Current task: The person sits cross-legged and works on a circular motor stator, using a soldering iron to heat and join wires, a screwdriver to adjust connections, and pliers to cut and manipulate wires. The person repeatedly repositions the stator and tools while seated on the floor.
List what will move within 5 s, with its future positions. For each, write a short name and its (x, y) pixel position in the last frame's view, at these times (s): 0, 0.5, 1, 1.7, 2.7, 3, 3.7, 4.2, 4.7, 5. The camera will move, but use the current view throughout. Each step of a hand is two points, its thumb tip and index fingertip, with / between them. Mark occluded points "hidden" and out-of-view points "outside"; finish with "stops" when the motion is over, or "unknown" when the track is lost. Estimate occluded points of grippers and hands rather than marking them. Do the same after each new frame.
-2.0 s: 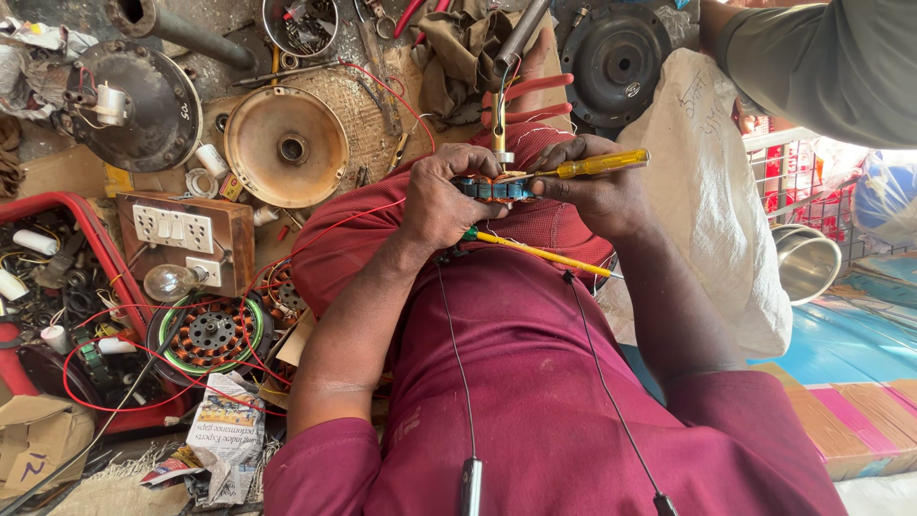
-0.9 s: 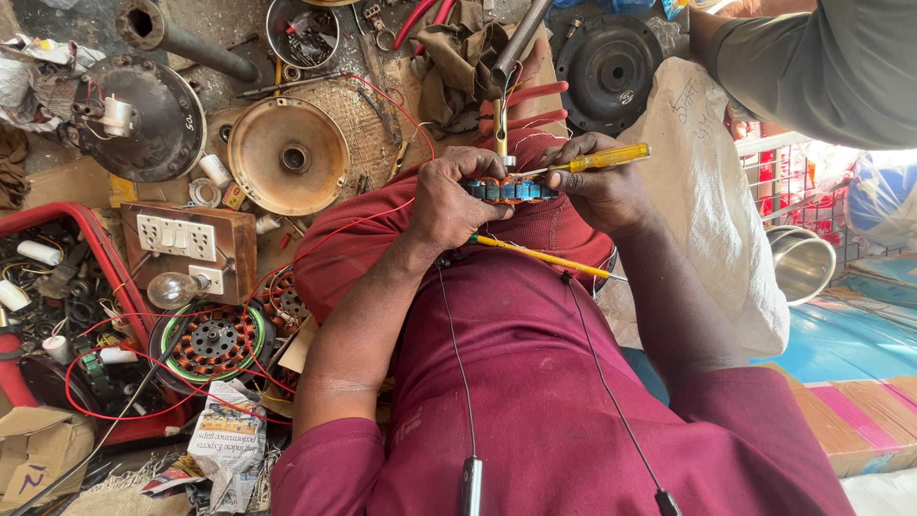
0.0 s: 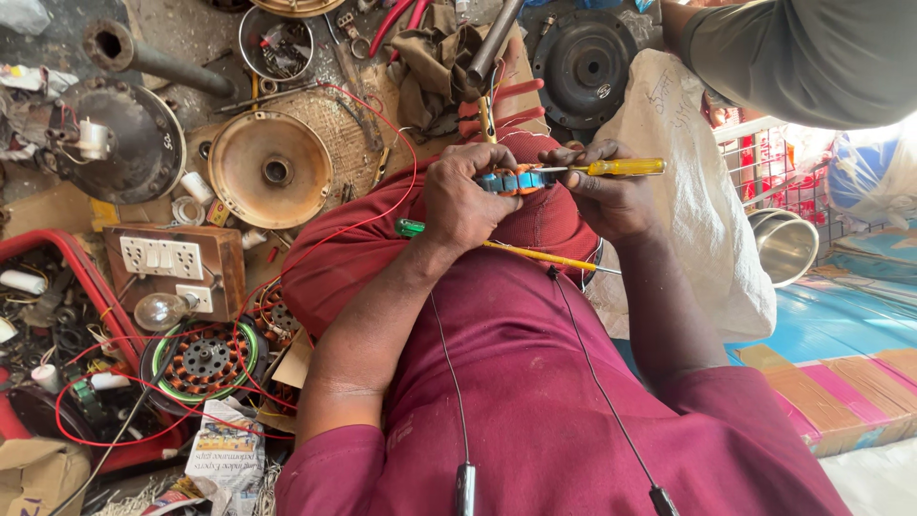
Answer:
circular blue motor stator with copper windings: (513, 182) (507, 162) (503, 189) (486, 197) (479, 196) (476, 193) (476, 193) (490, 171) stops
yellow-handled screwdriver: (603, 168) (595, 146) (603, 168) (576, 195) (563, 189) (560, 182) (559, 177) (618, 93) (502, 125) (503, 126)
left hand: (518, 197)/(509, 168) (511, 180)/(503, 144) (509, 203)/(498, 175) (499, 214)/(478, 192) (497, 214)/(473, 187) (493, 213)/(471, 182) (493, 215)/(472, 184) (492, 196)/(476, 161) (494, 195)/(480, 150) (494, 194)/(477, 153)
right hand: (571, 182)/(588, 161) (556, 154)/(572, 137) (562, 183)/(580, 164) (531, 202)/(551, 193) (519, 197)/(534, 185) (515, 192)/(528, 181) (517, 193)/(525, 183) (544, 119)/(536, 104) (490, 160)/(484, 143) (487, 156)/(486, 140)

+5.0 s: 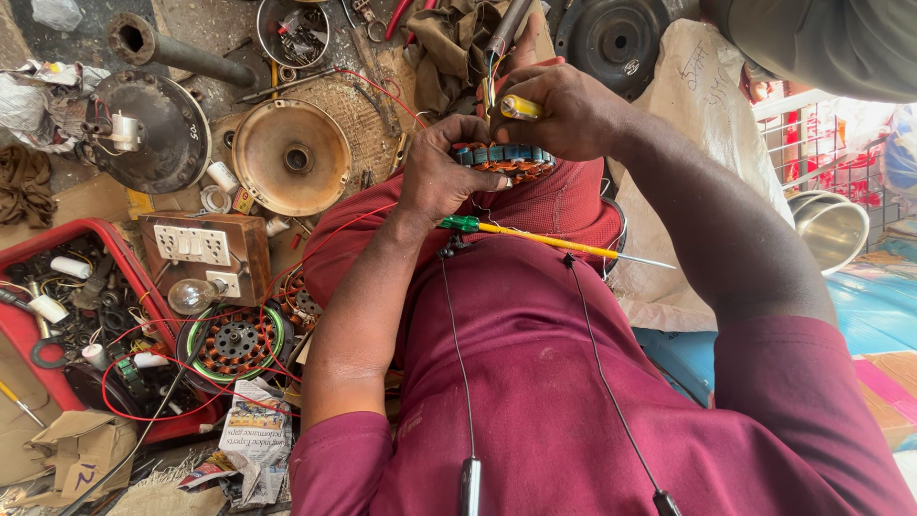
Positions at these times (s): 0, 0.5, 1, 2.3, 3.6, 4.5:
circular blue motor stator with copper windings: (504, 159) (506, 160) (506, 158) (509, 175) stops
yellow-handled screwdriver: (516, 109) (518, 112) (523, 109) (528, 129) (550, 135) (553, 150)
left hand: (508, 181)/(490, 138) (507, 183)/(492, 135) (509, 182)/(493, 134) (512, 195)/(506, 152) (530, 193)/(508, 148) (535, 199)/(517, 152)
right hand: (500, 142)/(498, 124) (498, 145)/(494, 128) (499, 148)/(496, 133) (510, 154)/(505, 143) (521, 156)/(524, 149) (527, 163)/(525, 151)

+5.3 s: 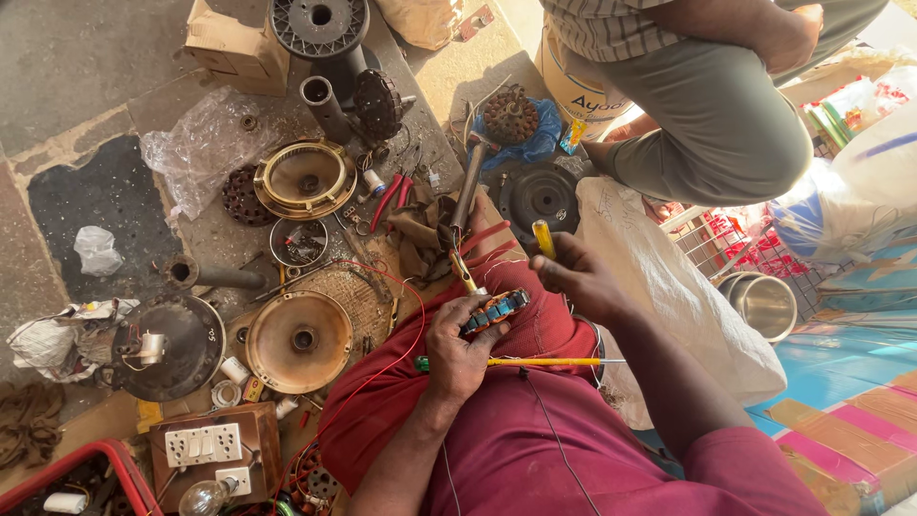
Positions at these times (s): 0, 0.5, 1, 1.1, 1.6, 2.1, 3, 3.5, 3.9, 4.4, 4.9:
circular blue motor stator with copper windings: (494, 311) (501, 310) (493, 300) (485, 298) (472, 290) (475, 294) (478, 302) stops
yellow-handled screwdriver: (546, 247) (598, 241) (592, 244) (594, 246) (552, 271) (542, 273) (539, 264) (539, 266) (540, 266) (538, 263) (531, 251)
left hand: (506, 325)/(487, 293) (511, 328)/(494, 294) (502, 319)/(484, 285) (496, 311)/(473, 278) (476, 303)/(458, 288) (480, 305)/(465, 289) (493, 313)/(470, 298) stops
right hand: (537, 262)/(529, 253) (600, 243)/(583, 228) (581, 267)/(575, 247) (585, 254)/(583, 233) (527, 289)/(533, 270) (505, 289)/(513, 270) (510, 284)/(519, 268) (513, 284)/(519, 269) (515, 285)/(521, 270) (515, 286)/(519, 268) (515, 277)/(509, 261)

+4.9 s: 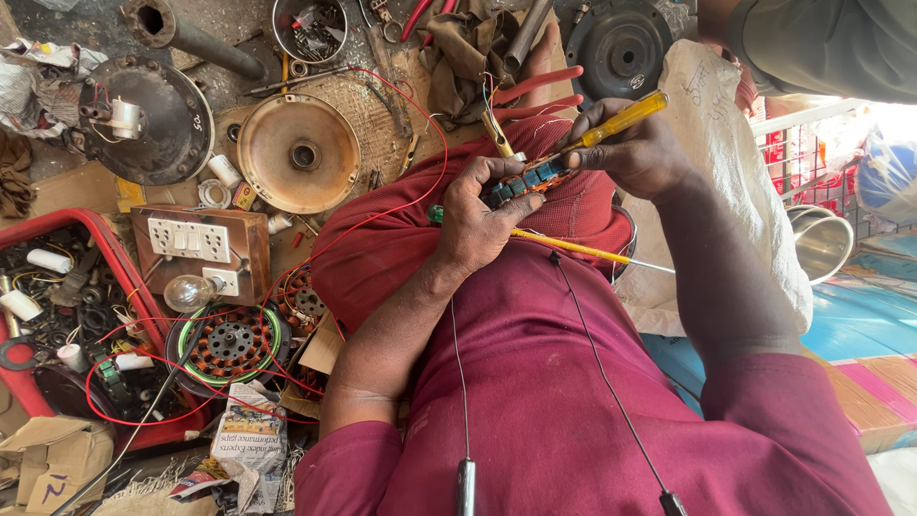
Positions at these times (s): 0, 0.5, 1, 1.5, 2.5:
right hand: (577, 158)/(576, 134) (578, 153)/(572, 132) (570, 151)/(571, 126) (560, 148)/(566, 124) (558, 154)/(567, 128)

